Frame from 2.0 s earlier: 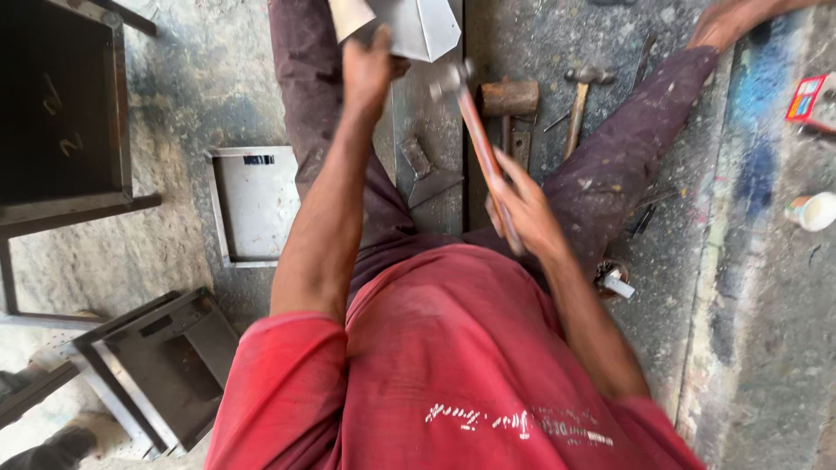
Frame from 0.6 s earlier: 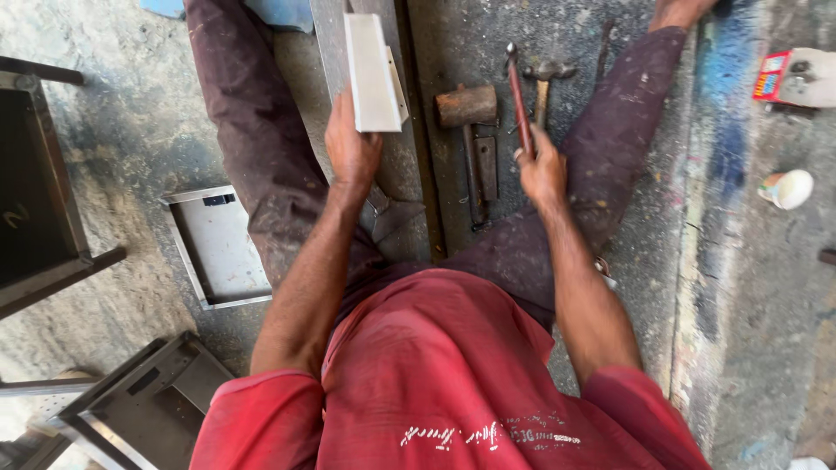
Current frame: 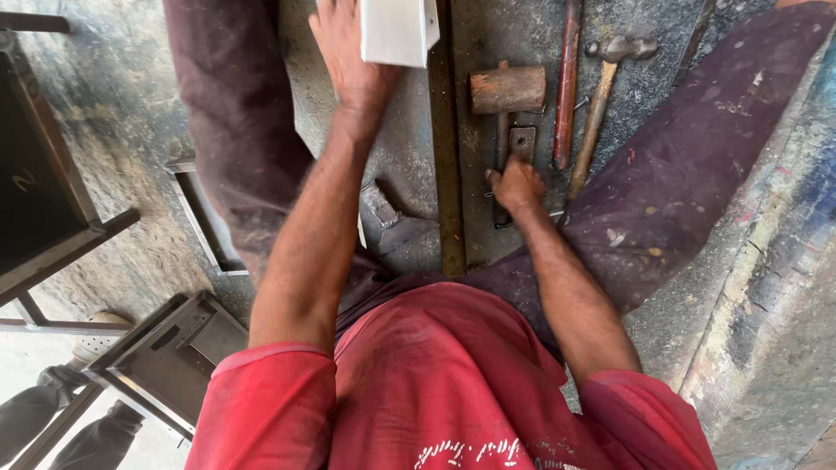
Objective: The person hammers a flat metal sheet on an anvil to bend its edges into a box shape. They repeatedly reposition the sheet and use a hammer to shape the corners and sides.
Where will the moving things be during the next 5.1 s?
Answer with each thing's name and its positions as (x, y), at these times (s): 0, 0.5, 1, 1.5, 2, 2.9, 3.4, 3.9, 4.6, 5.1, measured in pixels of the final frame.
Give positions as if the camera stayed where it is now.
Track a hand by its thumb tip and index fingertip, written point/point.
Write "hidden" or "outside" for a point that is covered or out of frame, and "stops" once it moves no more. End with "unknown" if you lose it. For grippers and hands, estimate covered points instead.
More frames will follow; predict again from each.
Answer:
metal sheet with folded edges: (396, 29) (385, 45) (393, 63) (394, 62) (396, 61) (400, 40) (403, 28) (397, 30) (390, 33) (387, 16)
wooden mallet: (506, 107) (506, 107) (508, 109) (510, 107) (508, 109) (531, 25) (577, 6) (631, 11) outside outside
right hand: (491, 167)/(512, 162) (489, 173)/(514, 161) (493, 178)/(516, 168) (497, 178)/(517, 168) (494, 178)/(517, 167) (516, 159)/(542, 112) (531, 152)/(571, 103) (557, 136)/(601, 94) (531, 101)/(577, 46) (590, 113)/(656, 71)

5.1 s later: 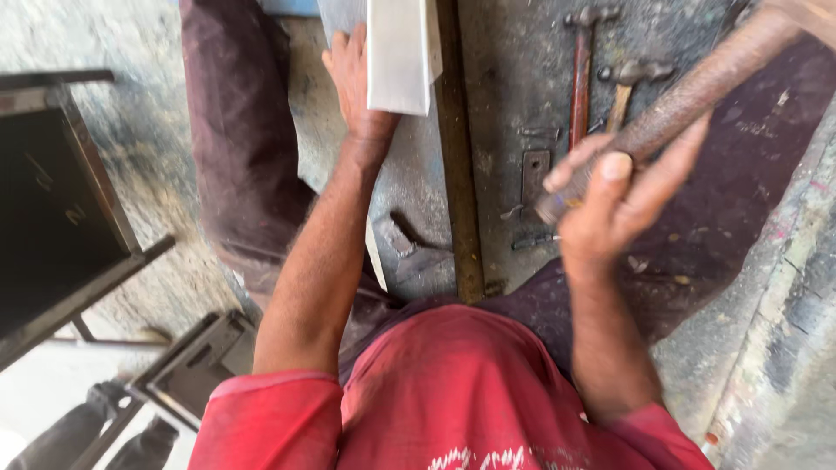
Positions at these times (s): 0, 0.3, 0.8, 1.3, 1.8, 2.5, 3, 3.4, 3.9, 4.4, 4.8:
metal sheet with folded edges: (400, 55) (398, 31) (405, 40) (414, 45) (425, 42) (426, 40) (398, 41) (397, 33) (407, 42) (396, 46) (403, 52)
wooden mallet: (745, 55) (604, 11) (710, 39) (784, 61) (664, 49) (733, 25) outside (534, 1) (585, 48) (645, 16) (477, 51)
left hand: (402, 49)/(391, 37) (401, 52)/(392, 38) (403, 50)/(391, 42) (404, 45)/(394, 49) (406, 47)/(395, 54) (408, 45)/(395, 51) (399, 53)/(391, 49) (397, 53)/(391, 49) (396, 39)/(391, 48) (397, 46)/(390, 41) (399, 42)/(391, 34)
right hand: (597, 152)/(661, 113) (556, 146)/(584, 99) (589, 165)/(592, 150) (608, 165)/(617, 141) (523, 162)/(524, 145) (569, 146)/(574, 131) (566, 111)/(576, 88) (539, 111)/(536, 91) (532, 153)/(518, 146) (535, 140)/(578, 87) (487, 138)/(513, 87)

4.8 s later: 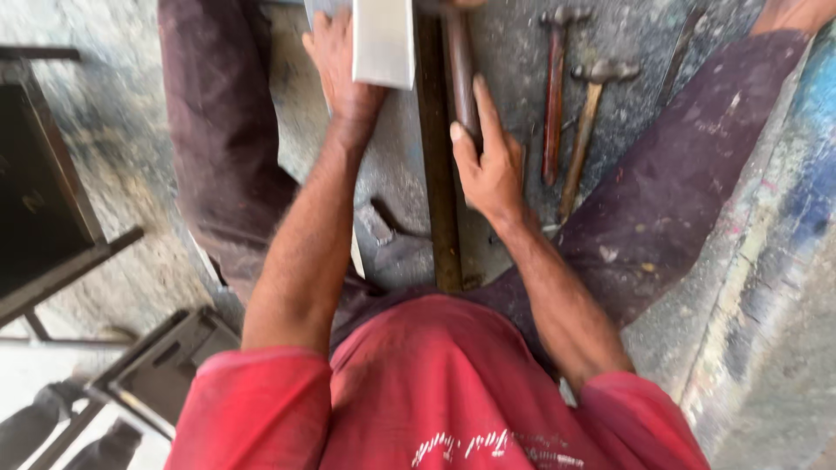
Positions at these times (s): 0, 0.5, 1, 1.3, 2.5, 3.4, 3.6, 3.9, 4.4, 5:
metal sheet with folded edges: (384, 40) (381, 25) (380, 20) (384, 22) (398, 14) outside outside outside (306, 113) (357, 128)
red-handled ball-peen hammer: (554, 94) (554, 94) (554, 94) (554, 94) (554, 94) (554, 94) (554, 94) (554, 94) (578, 98) (527, 111)
wooden mallet: (457, 39) (505, 20) (445, 23) (451, 28) (516, 73) outside (484, 69) (477, 138) stops
left hand: (381, 30)/(373, 22) (380, 30)/(373, 22) (379, 32)/(374, 19) (385, 30)/(375, 12) (387, 24)/(378, 27) (376, 32)/(371, 24) (381, 23)/(367, 9) (271, 57)/(271, 58) (284, 90)/(275, 115) (303, 104)/(285, 108)
right hand: (466, 125)/(492, 74) (480, 100)/(515, 50) (467, 152)/(498, 106) (466, 163)/(492, 118) (503, 179)/(524, 136) (468, 100)/(481, 54) (480, 147)/(488, 112) (494, 159)/(508, 144) (539, 148)/(561, 139) (511, 155)/(543, 141)

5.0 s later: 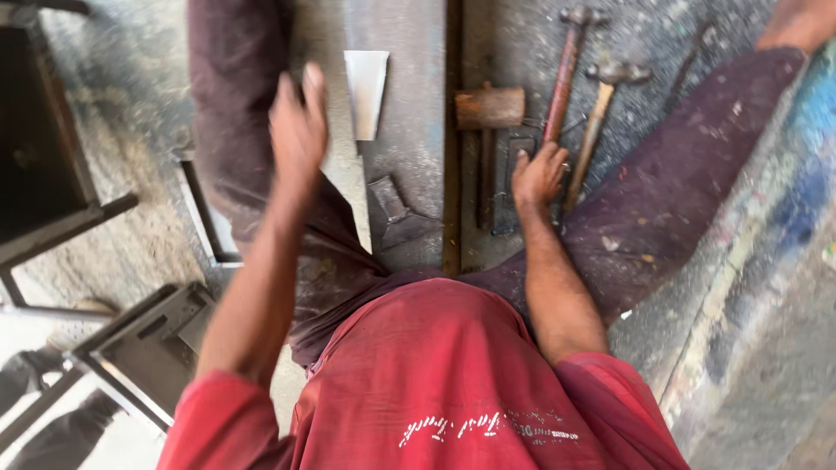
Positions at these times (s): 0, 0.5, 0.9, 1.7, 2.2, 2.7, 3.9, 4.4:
red-handled ball-peen hammer: (562, 89) (551, 91) (541, 164) (426, 222) (384, 89) (506, 28) (816, 228) outside
wide flat steel chisel: (398, 214) (368, 208) (302, 141) (358, 83) (367, 73) (360, 66) (369, 85) (367, 72)
left hand: (325, 76)/(303, 81) (387, 194)/(360, 196) (323, 116)/(317, 105) (406, 79)/(386, 29) (415, 68)/(392, 14) (410, 58)/outside (417, 84)/(393, 30) (416, 66)/(397, 22)
right hand: (518, 150)/(550, 139) (535, 136)/(555, 126) (549, 182)/(556, 180) (491, 222)/(503, 202) (502, 158)/(503, 94) (601, 123)/(610, 89) (701, 171)/(761, 96) (750, 149)/(806, 71)

